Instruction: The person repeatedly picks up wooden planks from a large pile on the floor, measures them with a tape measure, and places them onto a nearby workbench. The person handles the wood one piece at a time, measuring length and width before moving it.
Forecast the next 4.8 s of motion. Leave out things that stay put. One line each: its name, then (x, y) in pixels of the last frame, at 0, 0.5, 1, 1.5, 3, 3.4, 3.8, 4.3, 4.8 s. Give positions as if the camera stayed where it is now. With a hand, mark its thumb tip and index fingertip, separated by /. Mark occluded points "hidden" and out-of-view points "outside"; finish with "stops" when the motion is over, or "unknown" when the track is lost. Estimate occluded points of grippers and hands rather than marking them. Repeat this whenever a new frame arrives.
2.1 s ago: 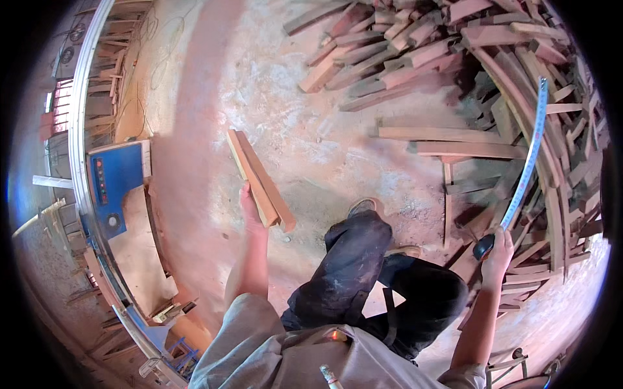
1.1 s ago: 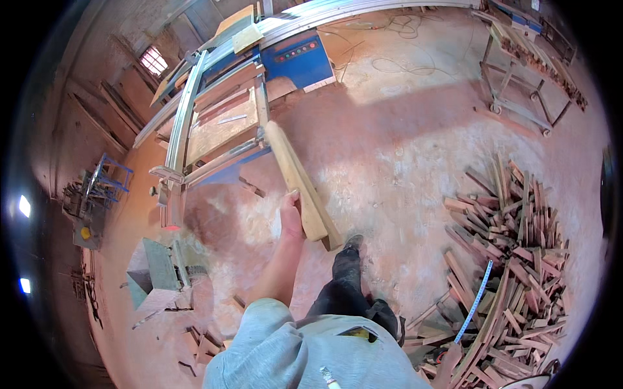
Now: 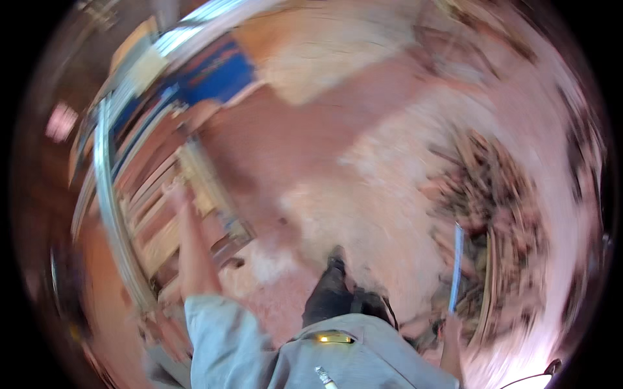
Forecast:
tape measure with black and orange case: (445, 329) (401, 347) (384, 375) (397, 370) (383, 371) (410, 368) (418, 356) stops
gray weathered plank: hidden hidden hidden hidden (458, 355) (458, 355) (458, 355) (452, 358) (446, 361)
cigarette: hidden hidden hidden (531, 337) outside outside hidden hidden hidden
left hand: (182, 176)/(168, 177) (380, 237)/(379, 221) (517, 359)/(518, 356) (531, 314)/(530, 313) outside outside (473, 386)/(476, 380) (440, 341)/(449, 337) (435, 343)/(434, 341)
right hand: (449, 312)/(444, 316) (410, 339)/(408, 336) (396, 373)/(391, 372) (408, 368)/(402, 367) (388, 373)/(385, 369) (415, 367)/(413, 363) (420, 356)/(420, 354) stops

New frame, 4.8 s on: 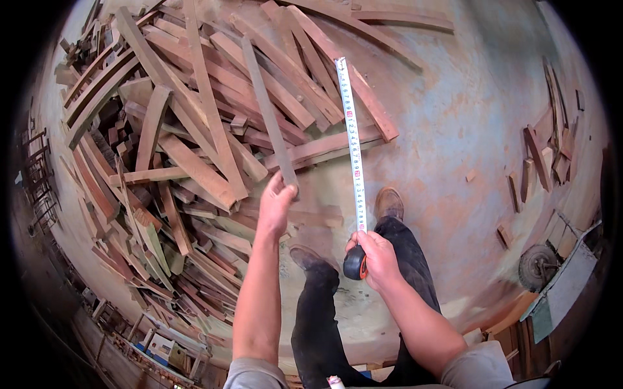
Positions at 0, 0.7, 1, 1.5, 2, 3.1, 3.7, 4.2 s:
tape measure with black and orange case: (355, 263) (365, 270) (420, 298) (531, 268) (471, 361) outside (463, 387) (495, 324)
gray weathered plank: (269, 115) (271, 186) (224, 344) outside outside outside hidden hidden
left hand: (293, 188)/(292, 170) (297, 235)/(303, 218) (304, 354)/(297, 331) outside outside outside outside/(376, 383) (370, 383)/(361, 376)
right hand: (360, 234)/(351, 242) (368, 244)/(361, 251) (411, 276)/(406, 281) (529, 252)/(528, 255) (444, 368)/(457, 361) outside outside/(459, 387) (486, 323)/(486, 317)

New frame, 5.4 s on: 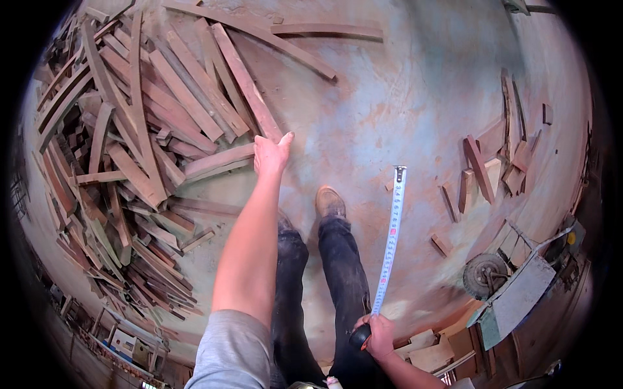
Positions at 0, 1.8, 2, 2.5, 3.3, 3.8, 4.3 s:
tape measure with black and orange case: (361, 336) (457, 320) (409, 344) (273, 381) (204, 377) (230, 386) (220, 383)
reddish wooden plank: (247, 83) outside outside outside outside outside outside
left hand: (287, 137)/(264, 142) outside outside outside outside outside outside
right hand: (372, 317)/(359, 324) (451, 307)/(453, 315) (383, 343)/(394, 344) (261, 381)/(267, 377) (197, 378)/(200, 375) (225, 386)/(227, 384) (218, 384)/(217, 381)

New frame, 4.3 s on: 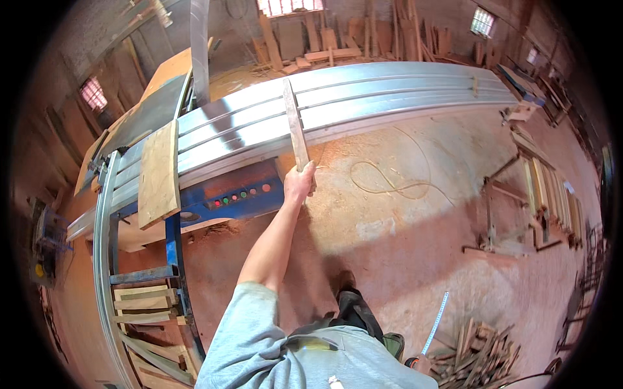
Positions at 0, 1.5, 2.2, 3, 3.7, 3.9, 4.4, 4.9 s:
tape measure with black and orange case: (414, 364) (332, 256) (342, 240) (336, 247) (329, 245) (329, 244) (319, 231) (343, 229)
gray weathered plank: (156, 360) (149, 360) (152, 360) (150, 352) (149, 361) (151, 359) (153, 359) (135, 321)
reddish wooden plank: (296, 128) (268, 111) stops
left hand: (313, 165)/(311, 175) (188, 372)/(184, 379) (176, 375)/(178, 364) (187, 359)/(190, 368) (187, 365)/(187, 374) (191, 362)/(186, 371) (185, 365)/(191, 364) (169, 324)/(174, 322)
right hand: (420, 355)/(416, 359) (319, 247)/(329, 252) (326, 232)/(335, 237) (320, 238)/(327, 243) (313, 237)/(320, 241) (313, 237)/(319, 241) (303, 224)/(310, 228) (327, 223)/(335, 228)

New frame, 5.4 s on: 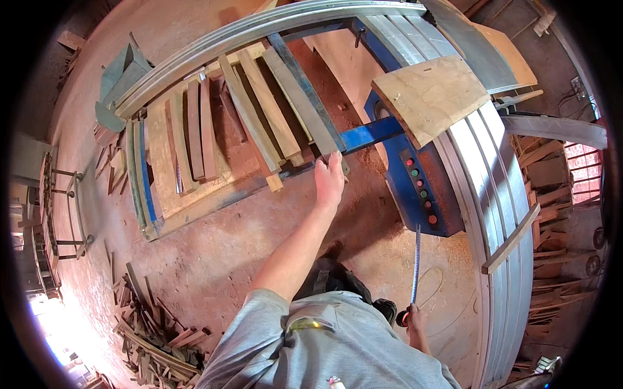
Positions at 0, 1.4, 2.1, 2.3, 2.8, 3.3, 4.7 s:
tape measure with black and orange case: (404, 318) (360, 276) (205, 266) (185, 254) (147, 248) (127, 264) (137, 286)
gray weathered plank: (304, 105) (155, 228) hidden hidden hidden hidden hidden
cigarette: hidden hidden outside (113, 382) (128, 369) (114, 364) hidden
left hand: (336, 150)/(337, 155) (191, 325)/(196, 325) outside outside/(104, 386) (129, 368)/(129, 369) (115, 364)/(114, 365) (174, 331)/(182, 336)
right hand: (412, 304)/(407, 309) (349, 267)/(358, 272) (191, 264)/(202, 261) (175, 255)/(184, 250) (140, 251)/(146, 246) (124, 267)/(129, 263) (138, 282)/(139, 285)

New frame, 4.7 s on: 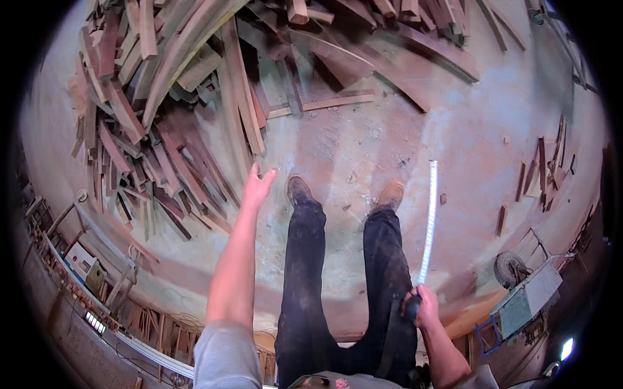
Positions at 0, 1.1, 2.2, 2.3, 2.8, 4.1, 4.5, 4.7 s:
tape measure with black and orange case: (412, 308) (413, 306) (434, 338) (431, 351) outside outside outside outside
long tan wooden plank: (242, 88) (257, 137) (456, 292) (469, 296) (485, 343) (442, 367) (416, 385) outside
left hand: (274, 171)/(255, 160) (273, 212)/(277, 208) (351, 381)/(331, 359) (356, 387)/(339, 363) outside outside outside outside
right hand: (421, 285)/(414, 294) (421, 284)/(414, 294) (451, 319)/(439, 326) (451, 334)/(438, 339) (403, 380)/(392, 381) outside outside outside

